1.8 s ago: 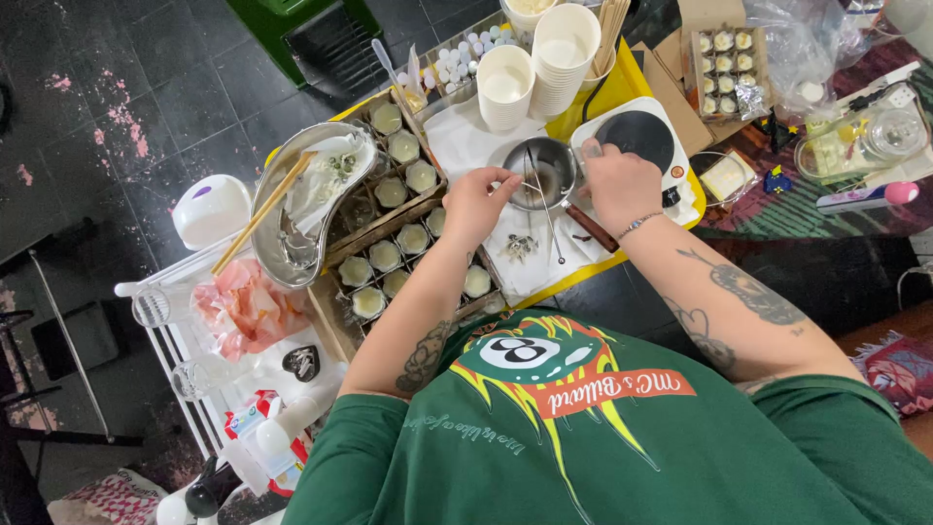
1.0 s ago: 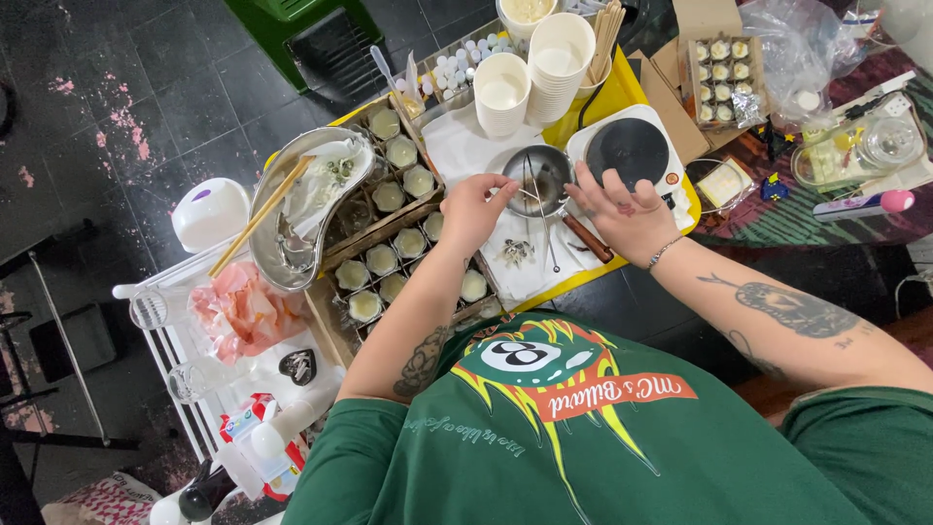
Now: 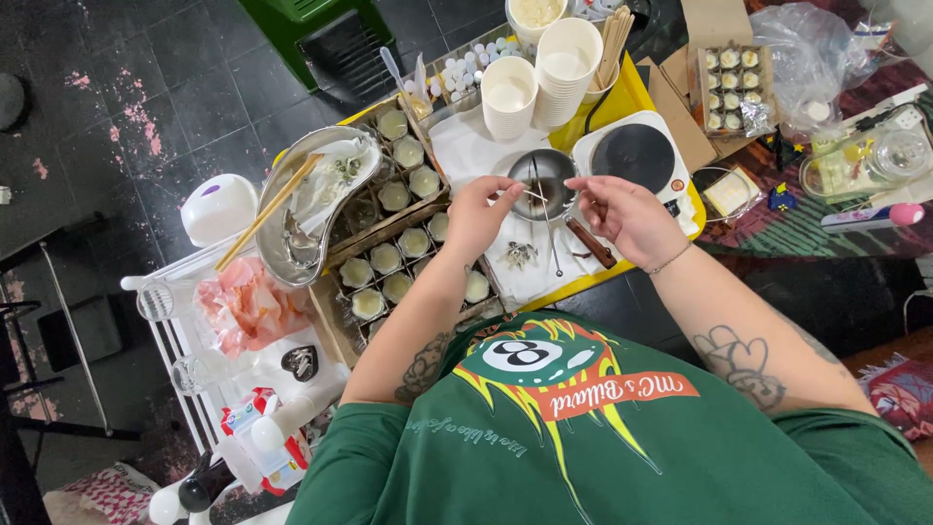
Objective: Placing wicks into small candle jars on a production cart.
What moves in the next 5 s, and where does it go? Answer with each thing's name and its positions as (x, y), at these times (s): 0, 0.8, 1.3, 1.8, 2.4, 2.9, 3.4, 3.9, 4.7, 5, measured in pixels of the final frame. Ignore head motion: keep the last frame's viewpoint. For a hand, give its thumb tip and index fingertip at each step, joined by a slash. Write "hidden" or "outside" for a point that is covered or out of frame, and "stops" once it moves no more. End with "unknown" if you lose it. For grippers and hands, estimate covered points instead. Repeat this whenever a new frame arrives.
short white candle wick with metal tab: (535, 195) (481, 241) (436, 245) (457, 224) stops
left hand: (521, 190)/(517, 188) (473, 254)/(469, 244) (400, 293)/(392, 275) (379, 312)/(375, 296) (376, 315)/(373, 300) (377, 315)/(374, 300) (394, 304)/(389, 288) (427, 289)/(423, 274) (431, 287)/(427, 272) (449, 280)/(445, 263)
right hand: (595, 186)/(574, 186) (497, 243)/(500, 238) (442, 249)/(455, 239) (460, 227)/(467, 225) (456, 226)/(457, 223) (454, 231)/(454, 223) (521, 256)/(520, 246) (547, 262)/(535, 254) (536, 260)/(529, 251) (526, 251)/(525, 244)

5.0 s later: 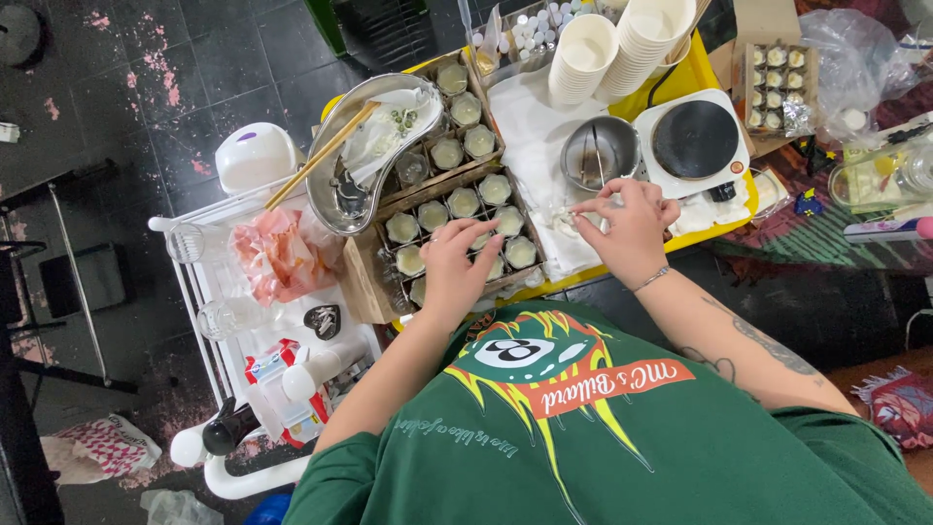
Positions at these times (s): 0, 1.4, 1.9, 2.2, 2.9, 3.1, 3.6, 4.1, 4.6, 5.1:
bunch of small tabbed wicks: (566, 222) (574, 216) (567, 212) (540, 193) (518, 187) (521, 188) (522, 187) (535, 196) (568, 230) hidden
short white candle wick with metal tab: hidden hidden hidden hidden hidden hidden hidden (574, 219) (602, 222) (599, 212)
left hand: (499, 243)/(495, 225) (565, 207)/(577, 186) (568, 222)/(556, 216) (538, 204)/(528, 204) (516, 203)/(510, 206) (517, 204)/(511, 206) (519, 203)/(513, 205) (530, 206)/(515, 206) (562, 245)/(554, 218) (593, 217)/(581, 216)
right hand: (575, 222)/(576, 215) (599, 212)/(590, 209) (579, 216)/(578, 206) (586, 223)/(586, 220) (576, 212)/(582, 216) (579, 215)/(585, 217) (576, 214)/(580, 215) (580, 233)/(585, 229) (607, 236)/(615, 230) (602, 224)/(609, 219)

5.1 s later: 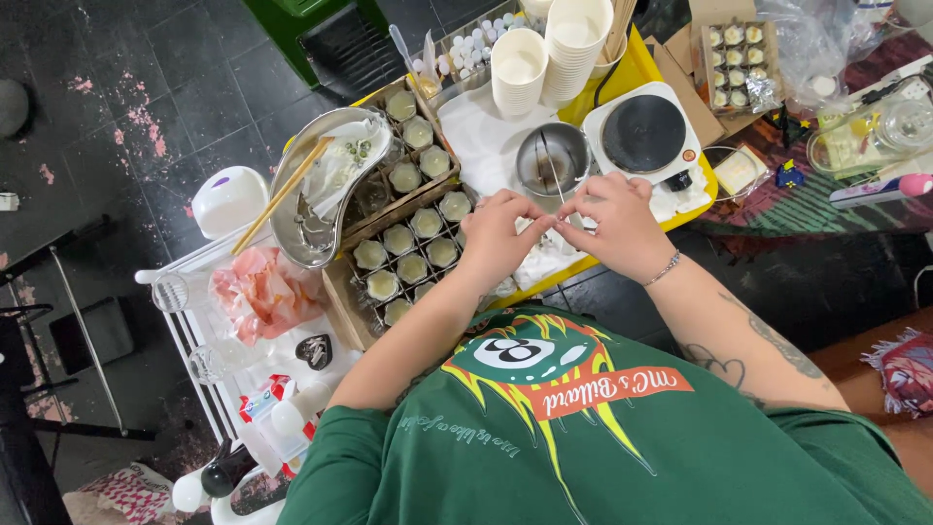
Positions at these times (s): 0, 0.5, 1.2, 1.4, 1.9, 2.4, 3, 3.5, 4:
short white candle wick with metal tab: (555, 219) (566, 192) (559, 166) (547, 164) (550, 173) (551, 180) stops
left hand: (550, 223)/(540, 224) (560, 198)/(553, 196) (541, 161)/(535, 158) (534, 166)/(527, 161) (519, 189)/(514, 185) (507, 218)/(493, 211) (510, 234)/(518, 227) (505, 238)/(518, 238) (521, 256)/(511, 236)
right hand: (558, 231)/(565, 224) (568, 206)/(575, 198) (572, 173)/(579, 166) (563, 166)/(569, 163) (559, 176)/(561, 160) (560, 186)/(569, 178) (564, 185)/(570, 177) (569, 184)/(577, 178) (565, 191)/(573, 187)

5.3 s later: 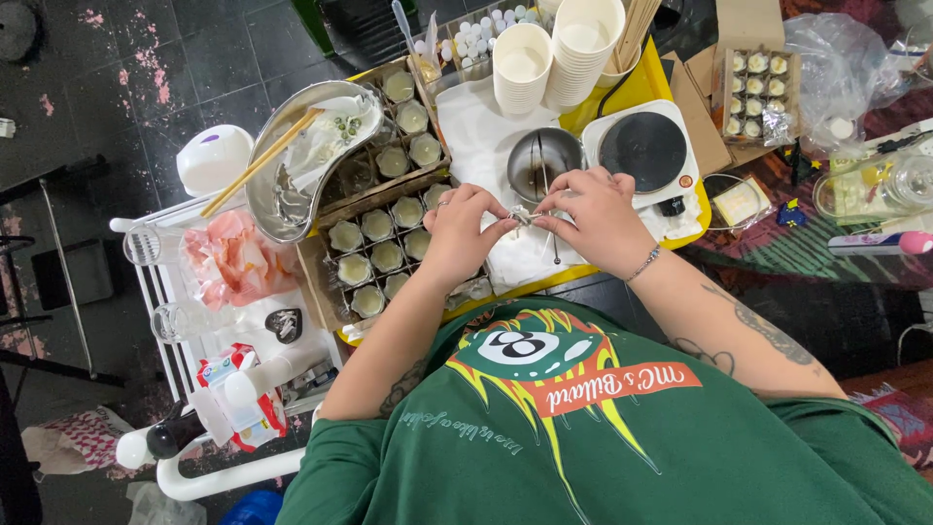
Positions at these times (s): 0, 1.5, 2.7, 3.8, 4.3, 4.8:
short white candle wick with metal tab: hidden hidden (552, 213) (562, 154) hidden hidden
short white candle wick with metal tab: hidden hidden hidden (510, 212) (508, 212) (541, 196)
left hand: (513, 229)/(501, 219) (503, 222)/(493, 219) (525, 245)/(520, 216) (507, 230)/(500, 223) (507, 230)/(499, 224) (536, 205)/(529, 203)
right hand: (538, 228)/(544, 221) (532, 250)/(543, 248) (553, 222)/(553, 211) (567, 166)/(573, 152) (582, 163)/(614, 101) (579, 180)/(593, 107)

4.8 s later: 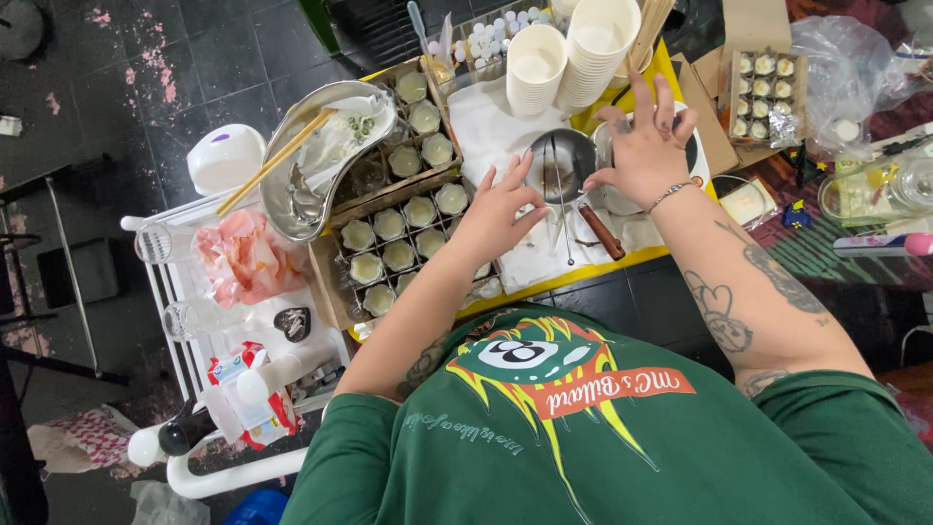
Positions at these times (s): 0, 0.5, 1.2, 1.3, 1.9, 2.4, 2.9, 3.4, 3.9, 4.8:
short white candle wick with metal tab: (548, 206) (548, 208) (547, 212) (548, 214) (546, 213) (541, 218) (512, 242) (486, 280) hidden hidden
left hand: (543, 214)/(537, 212) (539, 216)/(531, 218) (539, 217)/(531, 219) (538, 217)/(530, 219) (537, 217)/(531, 219) (534, 225)/(526, 225) (502, 247)/(496, 241) (474, 281)/(467, 277) (459, 242)/(454, 244) (466, 230)/(466, 237)
right hand: (587, 190)/(602, 117) (593, 192)/(601, 131) (606, 192)/(597, 145) (603, 196)/(599, 146) (629, 210)/(602, 183) (601, 215)/(603, 191) (522, 260)/(521, 243) (501, 301)/(502, 287) (515, 275)/(516, 244) (548, 281)/(553, 261)

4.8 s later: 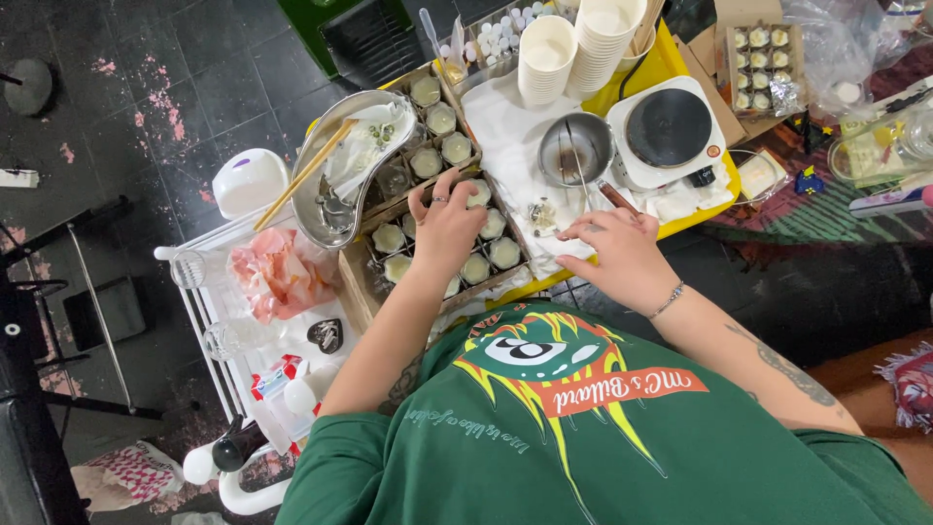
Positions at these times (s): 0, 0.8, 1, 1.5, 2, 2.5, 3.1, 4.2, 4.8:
short white candle wick with metal tab: hidden hidden hidden hidden hidden hidden (564, 211) (567, 223) (554, 233)
left hand: (474, 225)/(475, 231) (478, 225)/(477, 231) (483, 224)/(483, 228) (484, 224)/(486, 226) (471, 223)/(494, 216) (461, 227)/(489, 209) (501, 226)/(505, 210) (548, 210)/(559, 197) (550, 235)/(553, 230)
right hand: (561, 265)/(564, 245) (566, 252)/(569, 242) (569, 250)/(571, 240) (570, 235)/(565, 233) (562, 231)/(570, 231) (564, 221)/(569, 227) (565, 218)/(569, 214) (572, 223)/(577, 219) (548, 246)/(555, 233)

